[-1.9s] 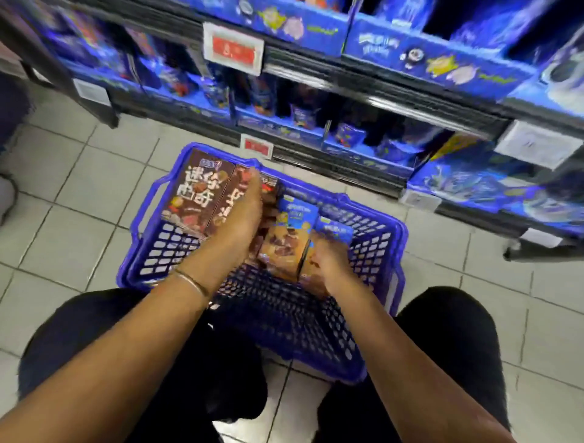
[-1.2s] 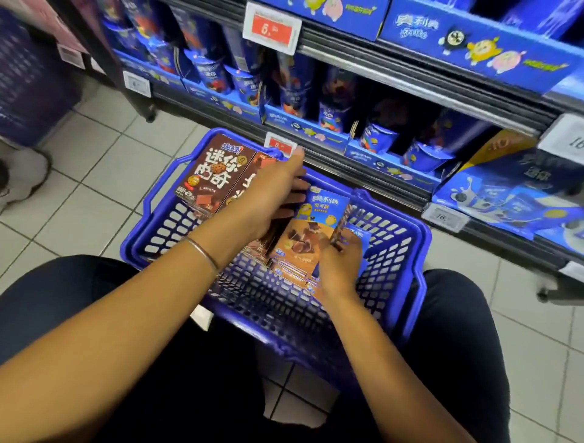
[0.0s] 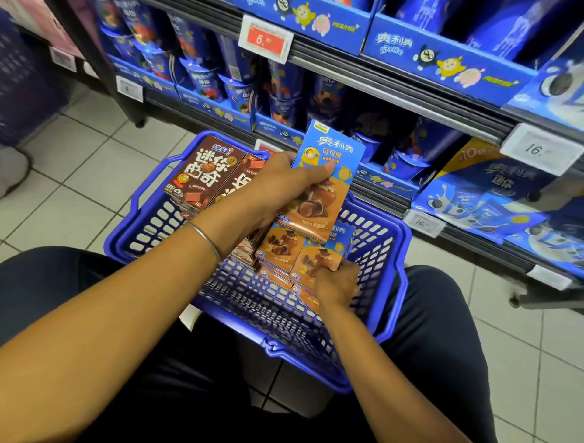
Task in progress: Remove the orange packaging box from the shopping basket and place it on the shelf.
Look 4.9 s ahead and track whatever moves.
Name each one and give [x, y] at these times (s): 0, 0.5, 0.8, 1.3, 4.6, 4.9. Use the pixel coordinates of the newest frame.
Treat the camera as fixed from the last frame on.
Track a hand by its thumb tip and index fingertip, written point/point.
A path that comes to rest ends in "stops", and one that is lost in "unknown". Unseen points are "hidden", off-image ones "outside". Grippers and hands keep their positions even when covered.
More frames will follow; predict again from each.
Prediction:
orange and blue Oreo box: [319, 181] [299, 158] [299, 159] [297, 157] hidden [299, 217]
orange and blue Oreo box: [323, 256] [338, 220] [356, 170] [325, 152] hidden [300, 198]
left hand: [331, 168]/[324, 179] [297, 115]/[304, 149] [289, 107]/[309, 150] [330, 151]/[307, 141] unknown
right hand: [319, 263]/[331, 263] [342, 227]/[358, 225] [362, 186]/[365, 183] [352, 164]/[337, 167] unknown

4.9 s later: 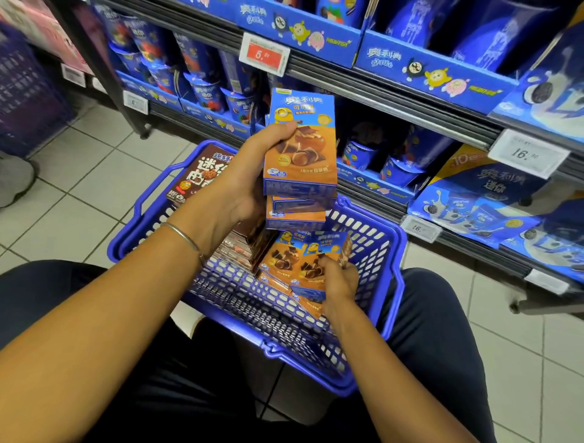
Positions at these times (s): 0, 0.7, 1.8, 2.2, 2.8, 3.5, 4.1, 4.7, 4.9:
orange and blue Oreo box: [296, 219] [277, 208] outside hidden hidden hidden hidden hidden hidden
orange and blue Oreo box: [297, 201] [277, 196] outside hidden hidden hidden hidden hidden hidden
orange and blue Oreo box: [301, 140] [291, 133] hidden hidden hidden hidden hidden hidden hidden
orange and blue Oreo box: [321, 261] [384, 154] hidden hidden hidden hidden hidden hidden hidden
left hand: [302, 130]/[318, 150] [292, 128]/[299, 139] outside unknown
right hand: [318, 262]/[326, 264] [391, 167]/[385, 155] unknown

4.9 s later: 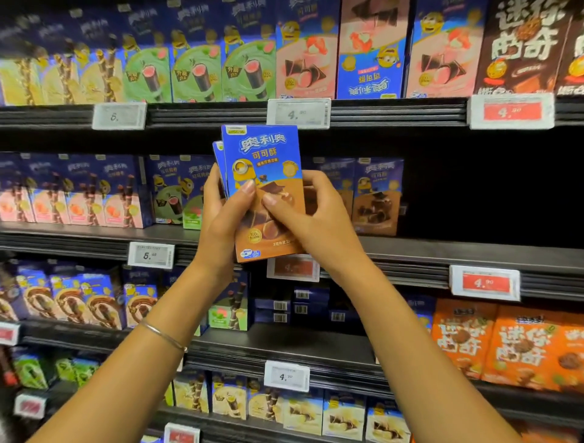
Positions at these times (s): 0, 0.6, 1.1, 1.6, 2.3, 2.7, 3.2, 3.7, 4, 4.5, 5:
orange and blue Oreo box: hidden hidden hidden hidden [212, 184] [234, 204] [252, 200] [261, 200] [311, 194] [386, 200] [379, 200]
orange and blue Oreo box: [219, 163] [200, 197] [200, 198] [209, 208] [253, 203] [344, 192] [338, 199] [330, 198] [341, 196] stops
orange and blue Oreo box: [265, 194] [306, 197] [290, 198] [286, 196] [292, 194] stops
left hand: [256, 186]/[242, 169] [184, 172]/[182, 171] [182, 176]/[182, 177] [194, 185]/[194, 184] [216, 171]/[216, 170] [222, 192]/[206, 172] [241, 187]/[224, 167] [249, 188]/[235, 167] [301, 181]/[285, 162] [329, 209]/[271, 171] [319, 215]/[260, 178]
right hand: [266, 193]/[282, 179] [304, 201]/[320, 187] [287, 199]/[315, 198] [286, 199]/[306, 198] [264, 207]/[277, 195] [347, 198]/[361, 195] [339, 204]/[362, 200] [343, 191]/[363, 194] [320, 197]/[326, 192] [394, 200]/[407, 201] [372, 221]/[380, 209]

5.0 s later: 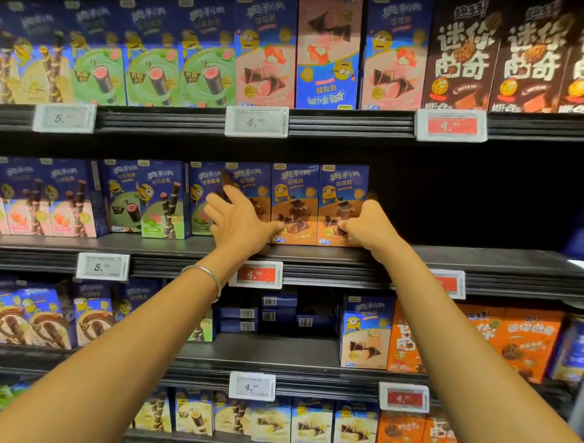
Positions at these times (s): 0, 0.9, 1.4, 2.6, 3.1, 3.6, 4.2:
left hand: [285, 221]/[224, 184] [282, 219]/[224, 189] [233, 279]/[220, 261] outside outside outside outside
right hand: [336, 226]/[344, 214] [333, 222]/[345, 212] [341, 277]/[341, 253] outside outside outside outside

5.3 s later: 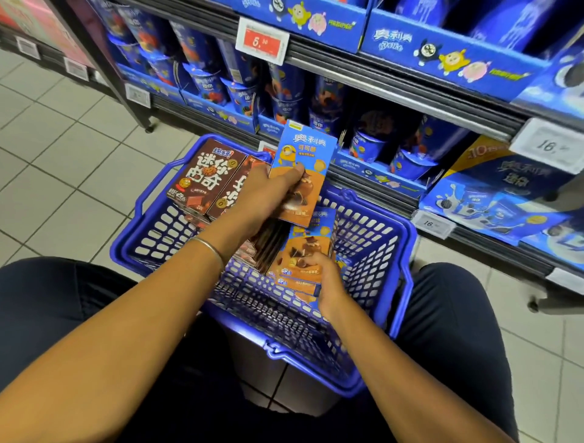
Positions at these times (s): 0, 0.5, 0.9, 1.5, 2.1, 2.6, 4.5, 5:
orange and blue Oreo box: [301, 174] [297, 162] [302, 170] [295, 172] [315, 205] [311, 215] hidden [312, 230]
orange and blue Oreo box: [308, 247] [372, 189] [336, 165] [326, 162] [290, 130] [296, 139] hidden [320, 161]
orange and blue Oreo box: [323, 281] [323, 281] [323, 281] [323, 281] [320, 279] [322, 274] hidden [291, 264]
left hand: [302, 168]/[291, 179] [302, 158]/[281, 148] [307, 138]/[328, 167] [324, 162]/[309, 156] [280, 128]/[305, 149] [283, 134]/[310, 155] unknown
right hand: [301, 260]/[301, 255] [354, 221]/[352, 208] [331, 193]/[326, 181] [339, 175]/[317, 173] [322, 253]/[313, 258] [313, 272]/[316, 280] unknown

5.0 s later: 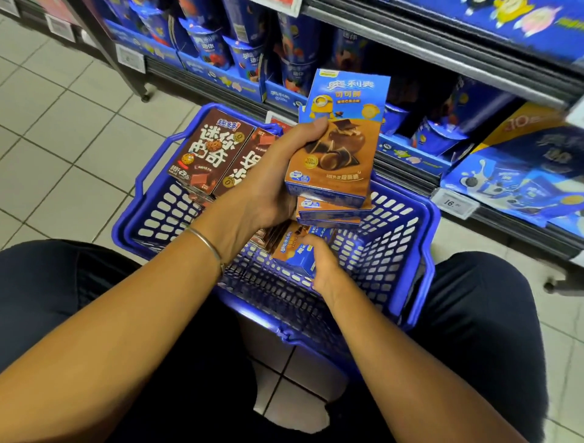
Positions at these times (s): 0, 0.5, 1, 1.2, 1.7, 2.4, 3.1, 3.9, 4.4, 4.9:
orange and blue Oreo box: [330, 214] [274, 184] hidden hidden hidden hidden hidden hidden hidden hidden
orange and blue Oreo box: [339, 135] [292, 89] hidden hidden hidden hidden hidden hidden hidden hidden
orange and blue Oreo box: [303, 247] [329, 233] hidden hidden hidden hidden hidden hidden hidden hidden
left hand: [329, 135]/[347, 154] [278, 76]/[293, 96] unknown
right hand: [296, 240]/[296, 246] [324, 227]/[321, 238] unknown

